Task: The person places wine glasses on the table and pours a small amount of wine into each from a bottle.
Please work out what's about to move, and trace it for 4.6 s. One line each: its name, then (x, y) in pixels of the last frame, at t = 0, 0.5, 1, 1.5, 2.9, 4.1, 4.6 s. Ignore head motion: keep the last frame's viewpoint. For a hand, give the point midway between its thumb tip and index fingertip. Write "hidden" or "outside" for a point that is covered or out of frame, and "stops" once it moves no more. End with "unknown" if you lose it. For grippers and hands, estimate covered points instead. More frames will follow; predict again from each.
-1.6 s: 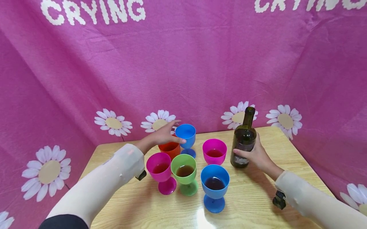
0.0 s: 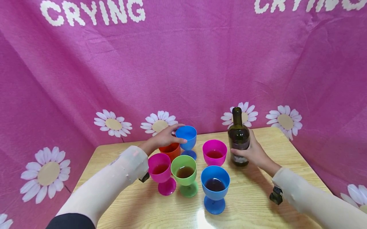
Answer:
dark green wine bottle: (239, 140) (231, 134) (227, 131) (228, 130) (231, 127) stops
right hand: (236, 136) (229, 133) (225, 132) (225, 130) (228, 127) stops

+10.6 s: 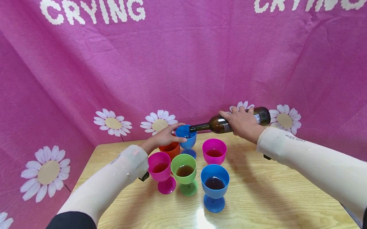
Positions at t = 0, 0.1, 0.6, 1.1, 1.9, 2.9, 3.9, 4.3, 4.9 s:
dark green wine bottle: (231, 122) (231, 121) (231, 121) (231, 121) (231, 120) (231, 120) (231, 127) (230, 129) (229, 130)

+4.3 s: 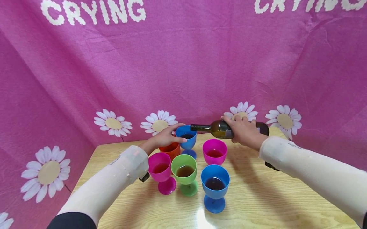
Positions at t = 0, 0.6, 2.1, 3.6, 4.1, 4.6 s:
dark green wine bottle: (231, 130) (229, 130) (240, 141) (245, 152) stops
right hand: (227, 129) (228, 130) (237, 137) (243, 146) stops

